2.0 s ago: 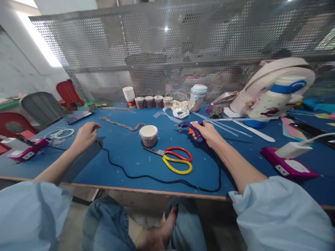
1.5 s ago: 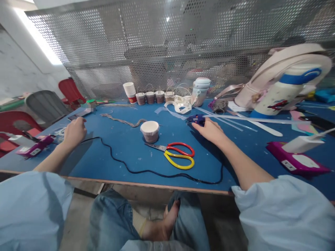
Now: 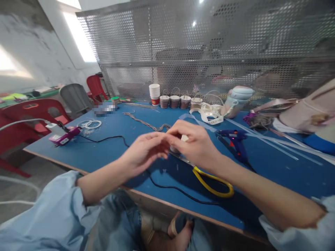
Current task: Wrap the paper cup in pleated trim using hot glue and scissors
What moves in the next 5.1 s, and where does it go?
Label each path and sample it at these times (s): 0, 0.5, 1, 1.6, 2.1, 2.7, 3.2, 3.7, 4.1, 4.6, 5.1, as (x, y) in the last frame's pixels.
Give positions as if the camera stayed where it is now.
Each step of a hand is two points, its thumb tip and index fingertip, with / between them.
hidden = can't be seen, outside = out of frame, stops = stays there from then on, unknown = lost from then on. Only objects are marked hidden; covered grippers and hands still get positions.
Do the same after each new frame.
red and yellow scissors: (205, 177) (205, 177) (205, 175) (215, 172) (225, 162) (218, 165) (220, 162) (220, 162) (219, 163) (218, 165) (220, 167)
trim-wrapped paper cup: (183, 139) (183, 139) (183, 139) (183, 139) (179, 139) (179, 136) (180, 137) (180, 142) (178, 145) (177, 148) (176, 149)
left hand: (162, 135)/(164, 139) (156, 141)/(155, 145) (105, 126)/(102, 124) (163, 134)/(166, 131) (175, 133)/(173, 135) (172, 129)/(172, 131) (171, 129)/(172, 131) (172, 130)/(173, 134) (172, 133)/(173, 137) (171, 134)/(173, 138) (172, 137)/(174, 140)
right hand: (168, 131)/(169, 138) (172, 149)/(167, 145) (206, 175)/(200, 168) (218, 180)/(203, 163) (209, 163)/(201, 150) (205, 164)/(200, 164) (208, 161)/(203, 163) (212, 161)/(201, 164) (211, 161)/(198, 166) (211, 165)/(204, 169) (210, 166)/(205, 172)

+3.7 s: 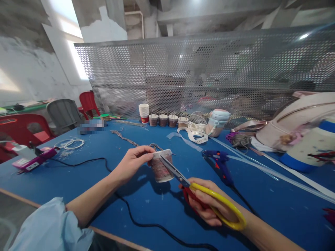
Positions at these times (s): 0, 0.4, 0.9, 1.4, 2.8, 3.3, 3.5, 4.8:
red and yellow scissors: (200, 192) (200, 193) (199, 195) (202, 197) (201, 200) (197, 201) (198, 200) (196, 198)
trim-wrapped paper cup: (163, 166) (161, 169) (159, 173) (159, 175) (155, 181) (153, 183) (153, 184) (147, 188)
left hand: (154, 154)/(156, 157) (154, 156)/(156, 160) (153, 158)/(156, 162) (154, 161)/(156, 165) (154, 166)/(156, 171) (152, 167)/(155, 173) (152, 169)/(155, 175) (152, 175)/(156, 185)
right hand: (192, 190)/(184, 192) (192, 191)/(182, 193) (191, 195)/(187, 198) (192, 196)/(189, 202) (192, 200)/(186, 202) (187, 201)/(185, 203) (188, 201)/(185, 204) (186, 203)/(189, 206)

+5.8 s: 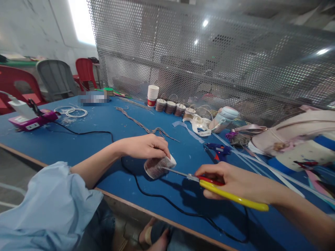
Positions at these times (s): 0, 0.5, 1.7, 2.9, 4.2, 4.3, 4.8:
red and yellow scissors: (208, 184) (224, 194) (215, 186) (209, 185) (207, 184) stops
trim-wrapped paper cup: (158, 166) (164, 161) (166, 161) stops
left hand: (167, 156)/(170, 164) (158, 149)/(170, 152) (165, 154)/(170, 152) (165, 152)/(170, 149) (165, 157)/(170, 149) stops
right hand: (200, 195)/(198, 187) (216, 202)/(202, 179) (209, 187)/(199, 186) (207, 188)/(195, 183) (203, 186)/(192, 182) (202, 185)/(192, 181) (199, 186)/(191, 181)

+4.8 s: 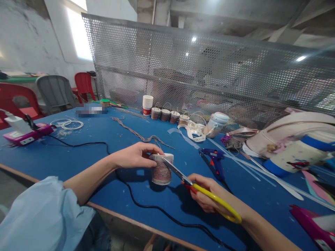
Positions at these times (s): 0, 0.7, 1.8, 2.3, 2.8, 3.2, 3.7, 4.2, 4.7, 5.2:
red and yellow scissors: (199, 190) (200, 191) (202, 189) (203, 189) (203, 187) (203, 186) (213, 195) (194, 173) (184, 170) (196, 180)
trim-wrapped paper cup: (162, 169) (161, 171) (158, 174) (157, 175) (157, 175) (157, 175) (158, 167) (160, 165) (162, 163) (161, 155)
left hand: (156, 165)/(163, 158) (156, 167)/(164, 161) (152, 173)/(167, 170) (152, 174)/(168, 175) (152, 175)/(168, 176) (153, 175)/(168, 176) (149, 161)/(164, 160) (159, 162)/(159, 161) (161, 164)/(161, 159) (158, 149)/(159, 153)
right hand: (192, 193)/(186, 188) (192, 193)/(188, 191) (198, 194)/(193, 194) (194, 196)/(196, 195) (194, 195)/(198, 194) (194, 196)/(196, 193) (210, 210)/(200, 192) (182, 176)/(182, 166) (173, 167)/(176, 163) (189, 179)/(182, 175)

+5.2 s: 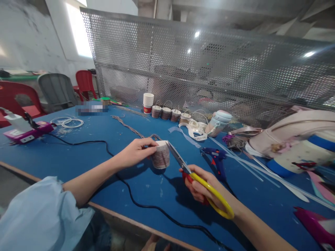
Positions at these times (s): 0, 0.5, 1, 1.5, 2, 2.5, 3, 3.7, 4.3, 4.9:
trim-wrapped paper cup: (161, 155) (161, 155) (160, 160) (160, 159) (160, 161) (159, 162) (156, 166) stops
left hand: (158, 148)/(159, 152) (157, 146)/(157, 149) (158, 150)/(159, 154) (156, 149)/(158, 153) (157, 152)/(159, 156) (153, 155)/(158, 158) (149, 157)/(160, 163) (147, 157)/(161, 160) (147, 159)/(159, 166) (147, 160)/(159, 168)
right hand: (189, 180)/(182, 175) (185, 184)/(183, 181) (186, 186)/(183, 183) (187, 186)/(184, 183) (186, 187)/(182, 183) (185, 188)/(182, 185) (185, 190)/(183, 186) (192, 191)/(187, 188) (189, 190)/(190, 187) (189, 188)/(190, 187)

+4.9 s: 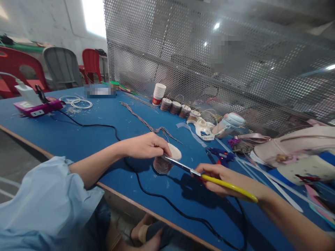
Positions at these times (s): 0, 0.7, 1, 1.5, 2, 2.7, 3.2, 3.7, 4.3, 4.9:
red and yellow scissors: (209, 179) (212, 180) (211, 179) (218, 167) (198, 166) (201, 170) (201, 170) (205, 178) (201, 182) (201, 182)
trim-wrapped paper cup: (166, 160) (164, 161) (164, 160) (167, 155) (170, 154) (172, 152) (172, 152) (172, 144) (176, 145) (176, 147)
left hand: (159, 152)/(171, 161) (162, 154)/(170, 166) (161, 154)/(169, 165) (162, 149)/(175, 150) (164, 153)/(175, 151) (161, 143)/(171, 146) (171, 147)/(173, 149) (170, 138)/(167, 141) (170, 142)/(167, 143) (170, 143)/(168, 145)
right hand: (200, 185)/(198, 183) (203, 188)/(200, 183) (201, 189)/(202, 185) (205, 174)/(200, 163) (189, 163)/(187, 160) (196, 166)/(192, 167) (194, 166)/(189, 167) (200, 179)/(189, 172) (190, 182)/(184, 171) (190, 182)/(185, 171)

